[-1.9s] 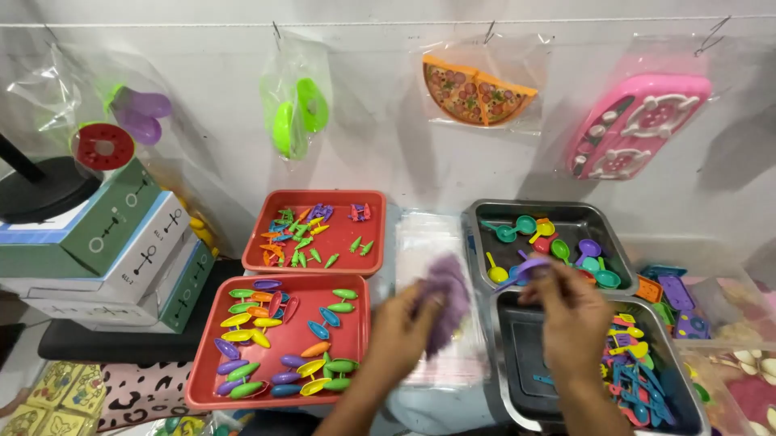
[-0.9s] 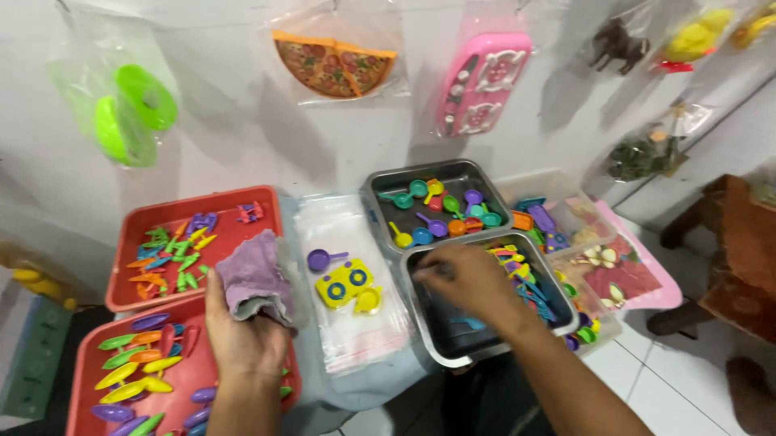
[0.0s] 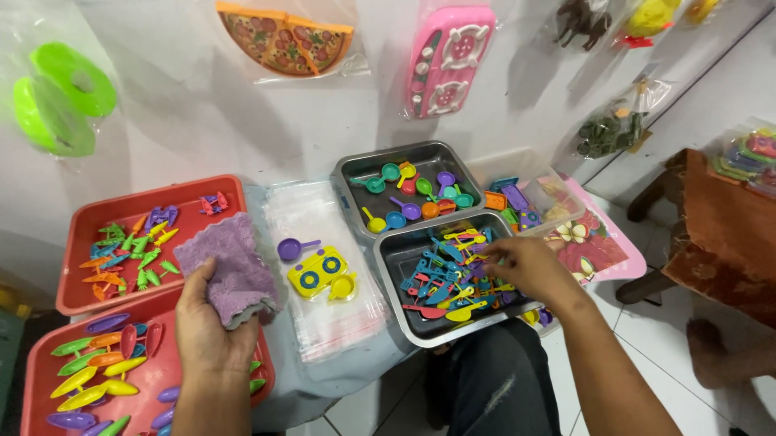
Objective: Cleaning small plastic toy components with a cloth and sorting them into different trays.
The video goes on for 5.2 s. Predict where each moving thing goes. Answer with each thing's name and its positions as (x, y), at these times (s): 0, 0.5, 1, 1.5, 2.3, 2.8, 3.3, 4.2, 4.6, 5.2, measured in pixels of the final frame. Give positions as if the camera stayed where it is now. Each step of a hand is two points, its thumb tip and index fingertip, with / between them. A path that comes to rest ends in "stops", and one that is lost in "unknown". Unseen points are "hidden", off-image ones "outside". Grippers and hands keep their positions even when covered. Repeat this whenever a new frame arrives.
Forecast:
purple cleaning cloth: (230, 269) (231, 269) (266, 270) (303, 276) (341, 289) (340, 282) (350, 300) (348, 297) (342, 298) (346, 291)
blue toy utensil set: hidden hidden (416, 251) (317, 254) (371, 276) (369, 288) (372, 281) (368, 280) (367, 279) (372, 264)
left hand: (208, 266)/(217, 252) (207, 264)/(220, 250) (253, 253)/(266, 272) (303, 266)/(311, 268) (307, 278)/(329, 272) (342, 275)/(345, 279) (328, 296)/(343, 273) (345, 288)/(343, 278) (323, 284)/(328, 294) (344, 300)/(343, 271)
right hand: (489, 271)/(483, 254) (440, 267)/(447, 248) (419, 248)/(426, 243) (342, 245)/(357, 240) (366, 253)/(365, 236) (354, 257)/(351, 246) (355, 258)/(351, 244) (359, 273)/(338, 266) (352, 277)/(341, 258) (357, 265)/(357, 255)

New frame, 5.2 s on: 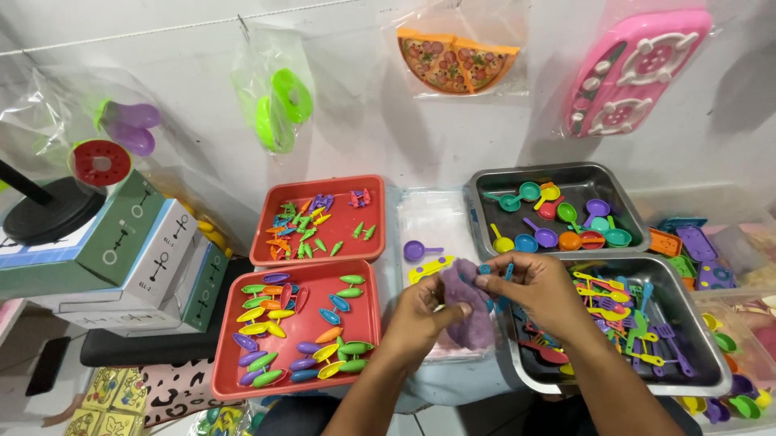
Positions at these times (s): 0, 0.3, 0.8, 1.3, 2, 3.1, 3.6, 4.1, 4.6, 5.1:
purple cleaning cloth: (467, 306) (468, 302) (451, 281) (445, 283) (447, 287) (403, 278) (447, 296) (462, 303) (464, 304) (451, 297)
blue toy utensil set: (497, 286) (498, 275) (509, 247) (469, 258) (473, 258) (476, 287) (474, 257) stops
left hand: (464, 314)/(467, 286) (471, 305)/(468, 292) (437, 291)/(446, 276) (446, 280)/(449, 266) (439, 276)/(453, 273) (388, 275)/(406, 262) (434, 275)/(455, 278) (451, 290)/(454, 272) (451, 289)/(457, 283) (426, 274)/(460, 270)
right hand: (482, 284)/(483, 273) (492, 275)/(489, 264) (529, 246)/(525, 235) (478, 281)/(475, 270) (497, 262)/(493, 253) (490, 293)/(490, 282) (471, 279)/(480, 260) (475, 299)/(475, 251) (478, 296)/(489, 240) (478, 275)/(491, 231)

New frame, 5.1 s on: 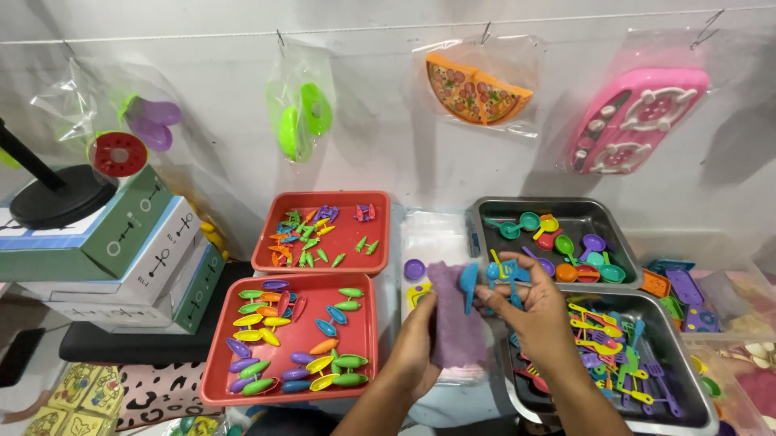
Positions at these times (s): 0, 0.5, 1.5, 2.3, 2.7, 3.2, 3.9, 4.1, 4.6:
purple cleaning cloth: (456, 317) (460, 315) (449, 319) (389, 280) (464, 309) (468, 321) (503, 357) (493, 382) (520, 281)
blue toy utensil set: (491, 281) (496, 287) (479, 295) (458, 311) (444, 292) stops
left hand: (433, 292)/(466, 291) (459, 307)/(459, 300) (453, 302)/(449, 308) (386, 266)/(395, 260) (456, 320)/(453, 322) (460, 325)/(454, 330) (487, 376)/(481, 348) (472, 393)/(468, 368) (341, 257)/(335, 240)
right hand: (484, 298)/(500, 256) (485, 304)/(485, 284) (483, 306)/(489, 292) (471, 307)/(474, 277) (474, 334)/(468, 278) (498, 313)/(487, 289) (529, 365)/(522, 343) (504, 390)/(492, 368) (547, 274)/(539, 269)

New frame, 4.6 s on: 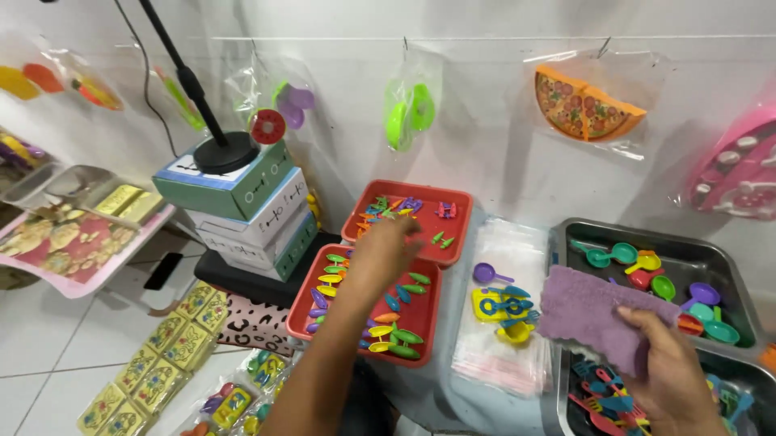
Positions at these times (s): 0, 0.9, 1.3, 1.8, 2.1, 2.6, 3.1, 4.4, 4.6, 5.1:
purple cleaning cloth: (597, 315) (591, 320) (583, 322) (584, 315) (560, 313) (521, 315) (542, 320) (539, 322) (558, 309) (528, 328)
small green toy vegetable piece: hidden hidden hidden (540, 285) (542, 314) (533, 312) (525, 310) (516, 292) (514, 289) (521, 301)
left hand: (416, 247)/(414, 231) (389, 218)/(394, 208) (392, 205)/(390, 205) (528, 295)/(534, 267) (535, 318)/(539, 310) (510, 316)/(504, 300) (516, 328)/(512, 306) (518, 320)/(522, 315) (503, 297)/(509, 290) (514, 320)/(524, 307)
right hand: (631, 314)/(624, 308) (615, 320)/(609, 308) (606, 320)/(598, 304) (604, 317)/(602, 301) (557, 327)/(561, 311) (533, 341)/(532, 296) (549, 321)/(540, 301) (552, 314)/(544, 292) (587, 307)/(578, 282) (537, 319)/(532, 297)

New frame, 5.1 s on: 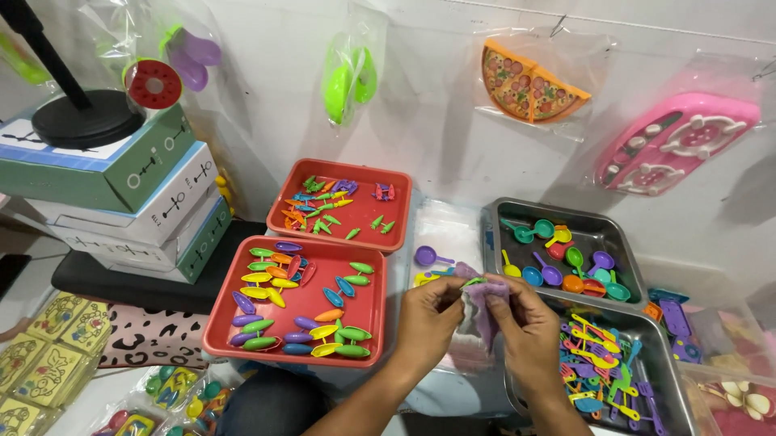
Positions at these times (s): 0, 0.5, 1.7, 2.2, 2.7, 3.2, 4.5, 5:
purple cleaning cloth: (483, 310) (506, 316) (548, 289) (575, 275) (526, 294) (515, 308) (495, 322) (506, 326)
blue toy vegetable halves: (339, 292) (339, 292) (339, 292) (339, 292) (339, 292) (356, 275) hidden (446, 318)
left hand: (468, 303)/(477, 289) (449, 296)/(465, 274) (447, 275)/(455, 254) (411, 301)/(421, 275) (290, 283)/(313, 267) (345, 284)/(353, 269) (505, 361)/(470, 302) (472, 341)/(466, 343)
right hand: (490, 301)/(484, 279) (515, 291)/(502, 300) (629, 290)/(557, 256) (562, 271)/(547, 267) (517, 280)/(505, 286) (530, 283)/(509, 294) (524, 288)/(498, 280) (541, 309)/(544, 262)

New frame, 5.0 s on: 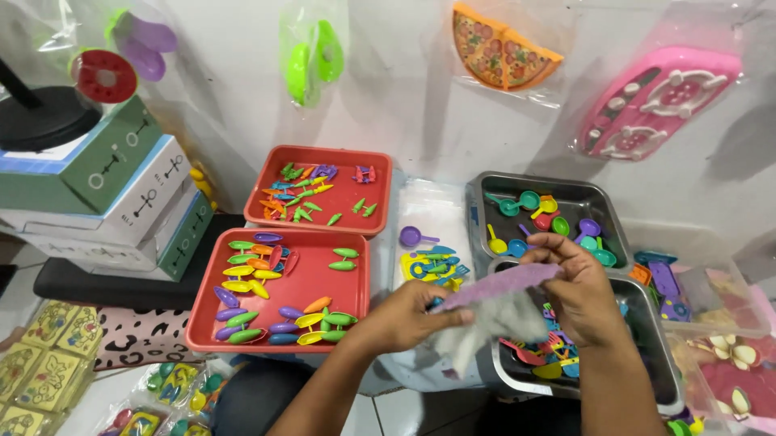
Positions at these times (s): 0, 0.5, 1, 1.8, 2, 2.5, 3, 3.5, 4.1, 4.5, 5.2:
purple cleaning cloth: (497, 305) (459, 300) (483, 305) (455, 280) (462, 280) (474, 292) (476, 302) (475, 297) (505, 256) (471, 280) (486, 281)
blue toy vegetable halves: (435, 303) (431, 290) (428, 279) (423, 266) (433, 255) hidden hidden hidden (445, 253) (457, 262) (470, 257)
left hand: (463, 324)/(457, 327) (442, 279)/(468, 293) (451, 274)/(453, 292) (439, 270)/(428, 261) (451, 279)/(440, 262) (456, 286)/(462, 269) (446, 297)/(468, 273) (442, 302)/(466, 267) (441, 273)/(439, 254) (454, 278)/(455, 266) (459, 285)/(462, 260)
right hand: (533, 286)/(534, 237) (469, 330)/(465, 307) (494, 315)/(489, 299) (489, 273)/(464, 260) (465, 295)/(462, 262) (479, 289)/(468, 269) (480, 295)/(468, 271) (474, 284)/(467, 285) (522, 256)/(512, 262) (468, 287)/(469, 256) (482, 289)/(496, 259)

